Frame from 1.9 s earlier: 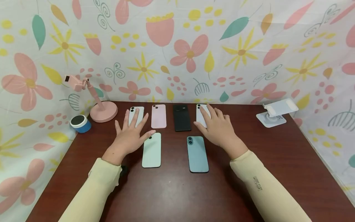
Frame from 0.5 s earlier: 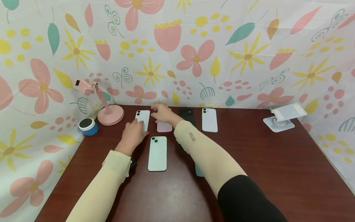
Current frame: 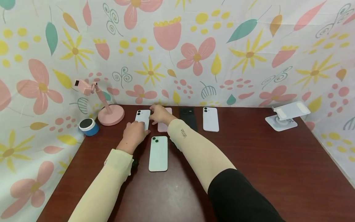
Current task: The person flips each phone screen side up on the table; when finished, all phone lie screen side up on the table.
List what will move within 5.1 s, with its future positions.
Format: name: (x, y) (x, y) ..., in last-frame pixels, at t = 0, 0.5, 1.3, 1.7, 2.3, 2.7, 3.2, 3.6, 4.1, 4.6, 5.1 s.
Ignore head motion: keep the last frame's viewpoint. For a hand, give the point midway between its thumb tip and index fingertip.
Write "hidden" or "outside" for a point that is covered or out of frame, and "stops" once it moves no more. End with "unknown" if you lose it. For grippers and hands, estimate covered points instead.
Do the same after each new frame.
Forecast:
left hand: (152, 129) (152, 130) (153, 131) (153, 131) (153, 128) (152, 125) (150, 124) (148, 123) (148, 121) (146, 119) (143, 119)
right hand: (155, 112) (154, 112) (154, 112) (154, 112) (154, 113) (154, 112) (153, 110) (153, 109) (152, 107) (151, 107) (149, 107)

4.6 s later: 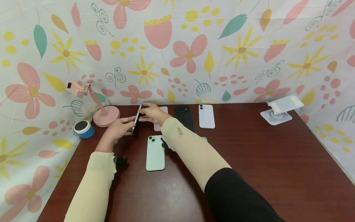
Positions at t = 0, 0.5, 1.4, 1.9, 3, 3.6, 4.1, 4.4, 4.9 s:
left hand: (141, 119) (139, 119) (137, 118) (135, 119) (132, 121) (131, 124) stops
right hand: (146, 107) (144, 107) (145, 110) (144, 112) (144, 115) stops

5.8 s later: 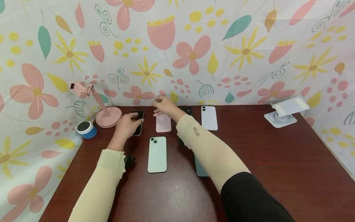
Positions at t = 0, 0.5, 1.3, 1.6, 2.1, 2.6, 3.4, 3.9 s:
left hand: (146, 116) (159, 119) (170, 123) (173, 129) (174, 126) (173, 127) (173, 130) (172, 130)
right hand: (159, 101) (167, 99) (173, 104) (173, 107) (171, 110) stops

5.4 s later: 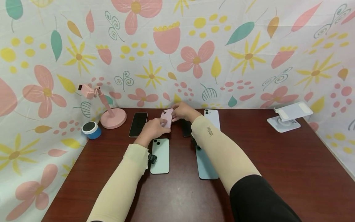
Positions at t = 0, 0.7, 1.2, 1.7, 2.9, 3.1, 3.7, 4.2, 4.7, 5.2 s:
left hand: (174, 125) (174, 123) (172, 122) (172, 122) (170, 119) (169, 119) (166, 120) (164, 121) stops

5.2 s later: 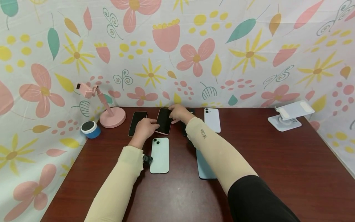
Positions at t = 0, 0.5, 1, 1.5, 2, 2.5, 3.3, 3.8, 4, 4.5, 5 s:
left hand: (164, 123) (164, 124) (164, 124) (168, 118) (179, 117) (192, 121) (202, 128) (202, 131) stops
right hand: (174, 113) (175, 113) (174, 112) (177, 105) (183, 102) (194, 101) (197, 107) (197, 109) (196, 109) stops

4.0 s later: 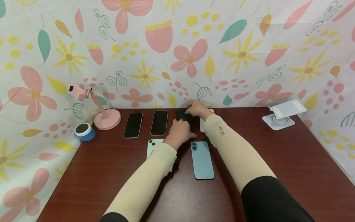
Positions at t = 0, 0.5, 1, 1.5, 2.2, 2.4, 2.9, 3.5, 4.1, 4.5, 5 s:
left hand: (197, 133) (197, 132) (197, 131) (197, 131) (196, 128) (196, 127) (196, 126) (194, 124) (191, 122) stops
right hand: (191, 110) (191, 111) (191, 112) (191, 112) (193, 110) (194, 109) (194, 107) (194, 104) (192, 103) stops

